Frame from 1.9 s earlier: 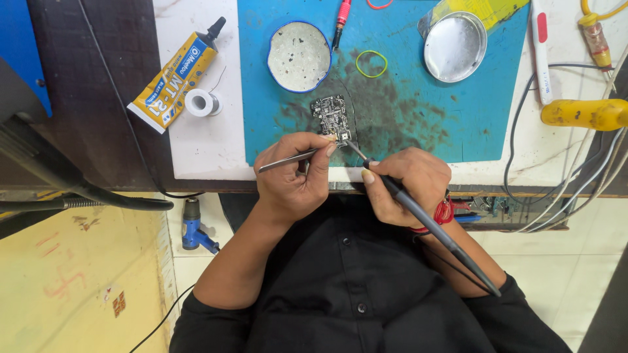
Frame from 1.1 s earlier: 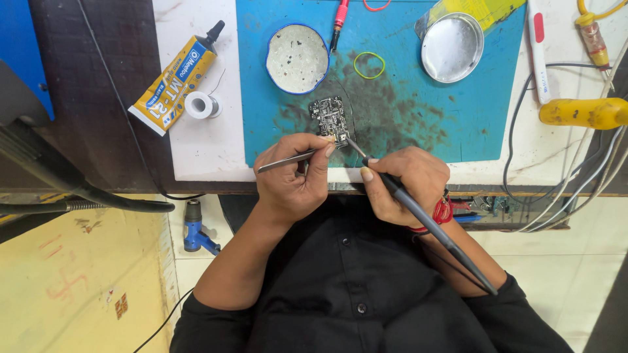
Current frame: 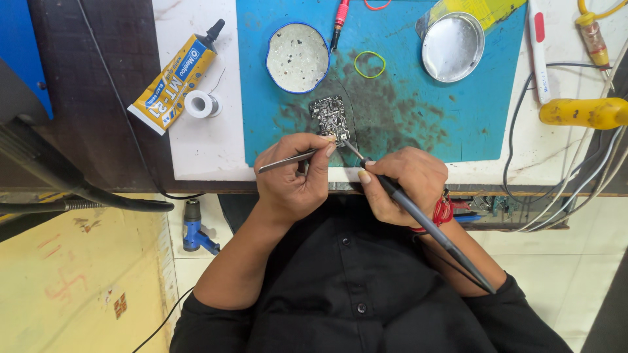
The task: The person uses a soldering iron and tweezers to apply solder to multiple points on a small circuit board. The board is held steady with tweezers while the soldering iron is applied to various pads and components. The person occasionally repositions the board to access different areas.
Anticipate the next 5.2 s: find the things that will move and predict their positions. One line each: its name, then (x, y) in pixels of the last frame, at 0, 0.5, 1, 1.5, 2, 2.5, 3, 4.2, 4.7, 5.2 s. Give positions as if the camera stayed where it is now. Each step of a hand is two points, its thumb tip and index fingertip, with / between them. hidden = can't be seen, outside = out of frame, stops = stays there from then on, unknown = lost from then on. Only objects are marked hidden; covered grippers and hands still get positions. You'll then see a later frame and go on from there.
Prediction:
grey and black soldering iron: (404, 200) (405, 199) (402, 200) (403, 200) (402, 199) (400, 199) (397, 198) (400, 192) (352, 160) (352, 158)
metal tweezers: (296, 158) (297, 159) (297, 158) (296, 159) (296, 158) (297, 158) (293, 159) (284, 156) (263, 203) (255, 168)
left hand: (330, 143)/(323, 141) (331, 143)/(321, 142) (330, 143)/(321, 142) (330, 144)/(322, 141) (329, 143)/(322, 141) (329, 143)/(321, 142) (324, 146)/(318, 142) (319, 141)/(310, 139) (287, 181)/(275, 169) (281, 148)/(272, 138)
right hand: (363, 168)/(374, 169) (366, 166)/(376, 164) (363, 167)/(374, 168) (363, 166)/(374, 165) (363, 165)/(374, 164) (362, 167)/(372, 164) (360, 167)/(368, 164) (368, 160)/(371, 143) (334, 155)/(330, 107) (329, 152)/(335, 103)

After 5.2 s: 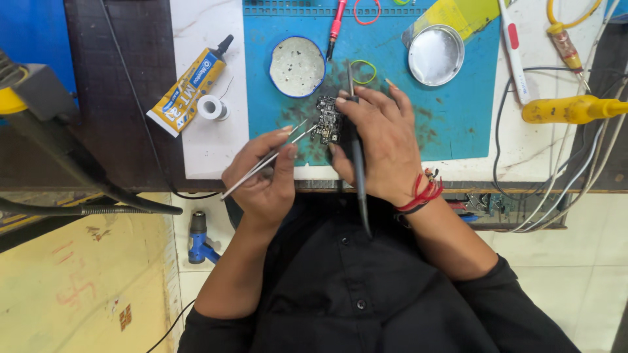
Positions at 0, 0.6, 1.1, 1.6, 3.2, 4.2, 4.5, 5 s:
grey and black soldering iron: (357, 153) (357, 154) (387, 165) (387, 189) stops
metal tweezers: (267, 162) (272, 158) (286, 156) stops
left hand: (292, 143)/(283, 134) (296, 140)/(289, 136) (312, 140)/(306, 136) (315, 140)/(308, 138) stops
right hand: (335, 148)/(341, 102) (329, 146)/(346, 101) (366, 142)/(380, 118) (353, 165)/(362, 159) (351, 164)/(359, 160) stops

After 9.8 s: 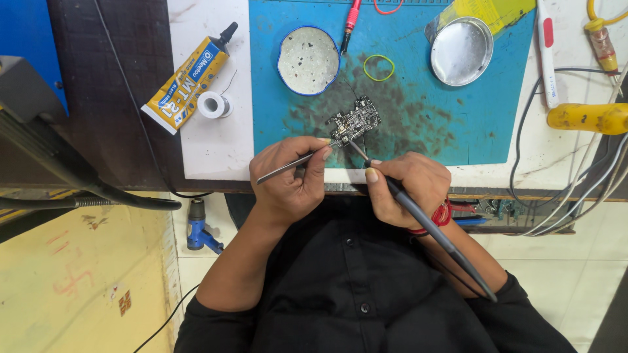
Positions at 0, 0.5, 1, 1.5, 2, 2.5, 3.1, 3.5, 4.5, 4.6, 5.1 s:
grey and black soldering iron: (407, 202) (401, 205) (384, 189) (391, 189) stops
metal tweezers: (297, 163) (295, 162) (295, 162) (271, 152) (269, 151) (269, 155) (276, 161) stops
left hand: (327, 145)/(320, 144) (324, 146)/(320, 143) (323, 148)/(319, 146) (296, 137)/(282, 131) (300, 143)/(288, 135) (295, 144)/(288, 140) (306, 148)/(298, 146) stops
right hand: (371, 165)/(380, 167) (368, 172)/(377, 171) (360, 157)/(363, 141) (359, 159)/(363, 140) (364, 156)/(378, 144) (361, 168)/(370, 158) (367, 169)/(372, 165) (364, 170)/(368, 165) stops

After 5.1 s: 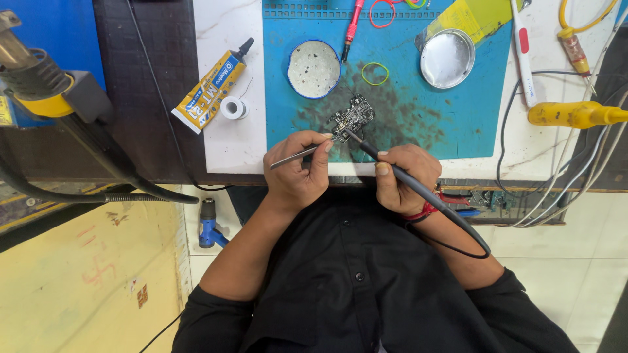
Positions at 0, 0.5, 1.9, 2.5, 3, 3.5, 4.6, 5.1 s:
grey and black soldering iron: (406, 177) (404, 178) (390, 193) (392, 191) (390, 190) (394, 187) (369, 152) (374, 161)
small black circuit board: (353, 117) (353, 117) (353, 117) (353, 117) (353, 117) (353, 117) (344, 120) (344, 130)
right hand: (380, 159)/(386, 155) (379, 160)/(384, 156) (367, 167)/(375, 165) (368, 167)/(378, 165) (367, 167)/(376, 165) (368, 166)/(377, 164) (354, 146)/(361, 123) (360, 149)/(366, 135)

